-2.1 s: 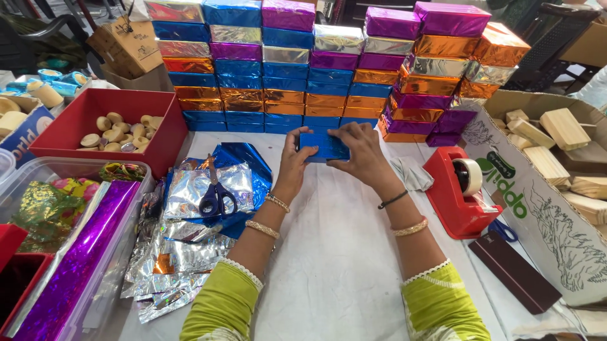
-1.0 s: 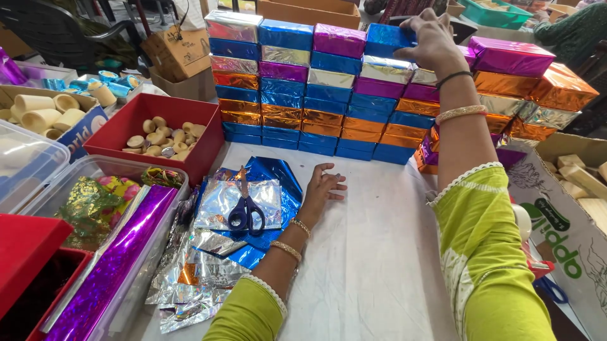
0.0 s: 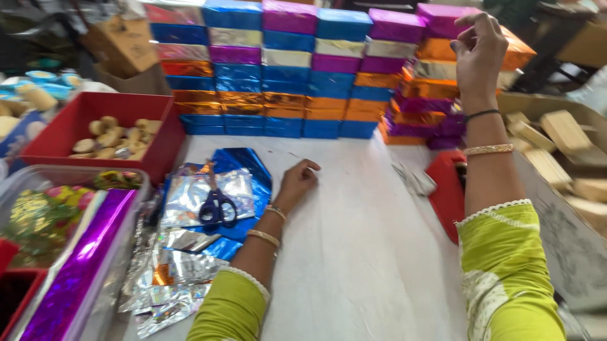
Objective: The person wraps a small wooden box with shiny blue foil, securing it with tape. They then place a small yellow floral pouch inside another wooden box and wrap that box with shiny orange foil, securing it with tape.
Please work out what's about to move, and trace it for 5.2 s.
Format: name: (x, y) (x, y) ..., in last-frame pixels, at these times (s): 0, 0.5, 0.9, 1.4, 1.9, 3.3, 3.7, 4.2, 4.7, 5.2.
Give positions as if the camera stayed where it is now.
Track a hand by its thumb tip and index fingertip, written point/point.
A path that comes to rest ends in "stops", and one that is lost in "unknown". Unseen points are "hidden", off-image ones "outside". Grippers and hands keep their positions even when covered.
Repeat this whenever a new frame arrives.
hinged wooden box: hidden hidden hidden hidden hidden (601, 206) (591, 202) outside (529, 102) (343, 182)
grey wiping cloth: (414, 179) (414, 179) (414, 179) (414, 179) (414, 179) (414, 179) (414, 179) (414, 179) (414, 179) (400, 172)
left hand: (315, 182)/(318, 170) (314, 184)/(318, 180) (314, 187)/(318, 182) (312, 186)/(315, 181) (312, 187)/(316, 182) (311, 188)/(316, 184) (312, 188)/(315, 184) (309, 189)/(312, 185) (318, 186)/(318, 178) (330, 180)/(323, 159)
right hand: (453, 41)/(458, 22) outside (605, 181)/outside (597, 199)/outside (604, 204)/outside outside (583, 187)/(604, 179) outside (562, 99)/(564, 87) (364, 173)/(362, 165)

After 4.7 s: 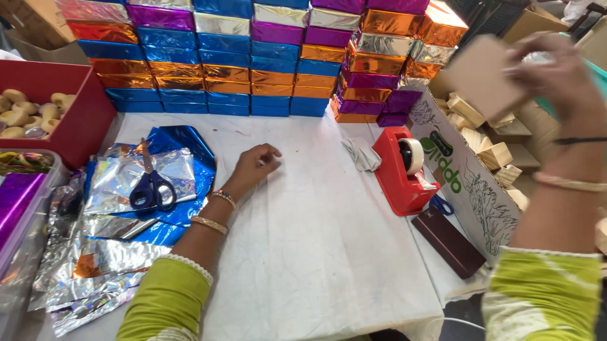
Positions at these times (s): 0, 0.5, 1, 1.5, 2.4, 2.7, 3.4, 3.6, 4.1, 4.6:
hinged wooden box: (487, 78) (304, 161) (302, 162) (304, 166) (296, 157) (298, 151) (283, 131) (293, 158) (295, 173) (300, 175)
grey wiping cloth: (361, 154) (356, 148) (349, 142) (323, 149) (320, 145) (326, 135) (301, 155) (338, 150) (318, 163) (320, 167)
left hand: (279, 165)/(279, 157) (289, 159)/(283, 136) (295, 166)/(286, 134) (303, 169)/(291, 147) (273, 146)/(270, 151) (273, 150)/(273, 153) (246, 128)/(248, 131) (267, 140)/(267, 143) (294, 188)/(285, 150) (297, 195)/(293, 157)
right hand: (517, 75)/(520, 63) (325, 152)/(323, 143) (345, 139)/(345, 127) (328, 138)/(315, 144) (321, 141)/(319, 133) (329, 139)/(331, 130) (304, 163)/(299, 151) (341, 147)/(331, 132) (314, 197)/(310, 152) (316, 198)/(310, 157)

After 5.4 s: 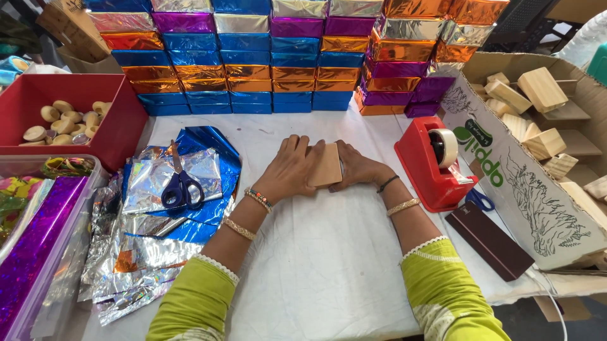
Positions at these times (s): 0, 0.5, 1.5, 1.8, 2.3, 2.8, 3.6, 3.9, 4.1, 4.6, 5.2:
grey wiping cloth: (349, 163) (357, 163) (363, 154) (320, 139) (303, 137) (309, 132) (324, 150) (334, 174) (332, 173) (326, 171) (315, 151)
left hand: (311, 189)/(321, 142) (304, 186)/(328, 148) (302, 146)/(297, 138) (300, 146)/(294, 122) (296, 141)/(296, 118) (292, 137)/(297, 123) (294, 141)/(292, 140) stops
right hand: (333, 195)/(329, 151) (344, 150)/(336, 152) (343, 136)/(352, 137) (312, 174)/(305, 150) (305, 149)/(302, 139) (311, 140)/(311, 131) (329, 154)/(319, 149) (338, 177)/(327, 171) (316, 169)/(306, 157) (332, 177)/(321, 169) (327, 152)/(320, 142)

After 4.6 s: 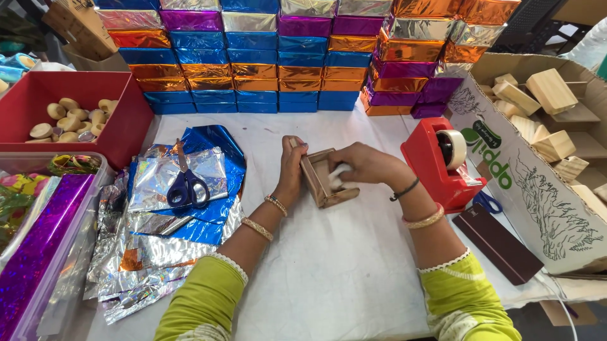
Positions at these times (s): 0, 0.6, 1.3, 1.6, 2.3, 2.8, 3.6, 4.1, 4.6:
hinged wooden box: (328, 178) (331, 179) (326, 192) (321, 183) (316, 169) stops
grey wiping cloth: (338, 176) (326, 155) (393, 163) stops
bunch of green-gold and floral pouches: (19, 194) (19, 194) (19, 194) (19, 194) (19, 194) (19, 194) (53, 175) (72, 149) (39, 140)
left hand: (304, 146)/(301, 144) (307, 146)/(305, 144) (326, 147)/(330, 118) (303, 140)/(299, 124) (105, 143)/(108, 140) (15, 200)/(21, 198) (40, 164)/(32, 160) (72, 135)/(69, 131) outside
right hand: (342, 181)/(330, 173) (337, 155)/(330, 145) (347, 160)/(347, 147) (342, 168)/(334, 162) (337, 162)/(332, 162) (339, 158)/(332, 157) stops

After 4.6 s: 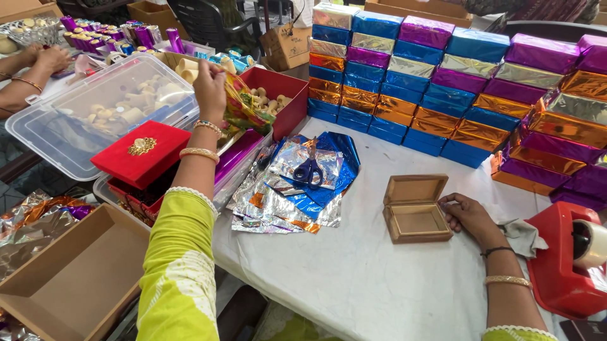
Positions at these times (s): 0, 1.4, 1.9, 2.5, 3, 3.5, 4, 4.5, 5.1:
yellow floral pouch: hidden hidden hidden hidden (266, 120) (319, 149) (378, 181) (401, 190) (401, 215)
bunch of green-gold and floral pouches: (243, 106) (219, 129) (247, 132) (245, 127) (248, 127) (236, 125) (211, 138) (233, 131) (216, 130)
left hand: (225, 72)/(220, 74) (268, 117)/(267, 120) (268, 115)/(266, 128) (256, 103)/(260, 119) (270, 103)/(265, 114) (252, 99)/(246, 111) (253, 131)/(247, 128) (239, 110)/(235, 107) (176, 147)/(178, 151)
right hand: (445, 205)/(440, 205) (250, 161)/(244, 150) (247, 156)/(246, 146) (235, 153)/(242, 136) (288, 120)/(289, 122) (334, 123)/(335, 118) (388, 150)/(388, 145) (397, 159)/(396, 155) (399, 196)/(394, 178)

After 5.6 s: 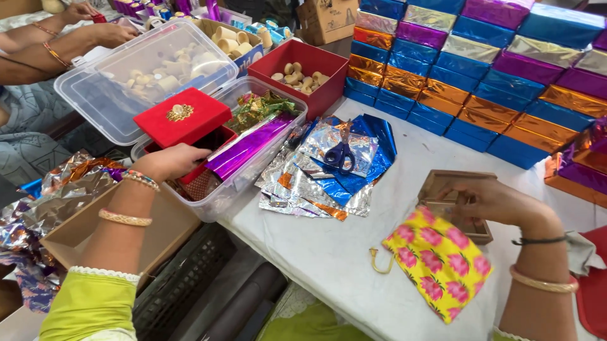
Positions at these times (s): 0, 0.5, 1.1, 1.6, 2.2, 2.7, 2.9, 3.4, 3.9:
yellow floral pouch: (438, 261) (446, 266) (450, 272) (450, 272) (450, 272) (450, 272) (450, 272) (459, 281) (479, 220)
dark bead string with red tassel: hidden hidden (210, 118) (239, 92) (464, 144) (568, 158) (544, 167) (542, 168) (508, 169)
left hand: (195, 166)/(211, 156) (196, 165)/(207, 157) (201, 81)/(196, 80) (221, 23)/(221, 21) (469, 103)/(464, 105) (462, 171)/(462, 171) (430, 217)/(436, 209) (442, 231)/(455, 226) (490, 174)/(483, 163)
right hand: (446, 212)/(440, 197) (448, 210)/(450, 211) (450, 203)/(454, 199) (452, 198)/(449, 185) (437, 178)/(436, 158) (590, 153)/(553, 170) (587, 154)/(549, 161) outside/(537, 149) (483, 183)/(482, 175)

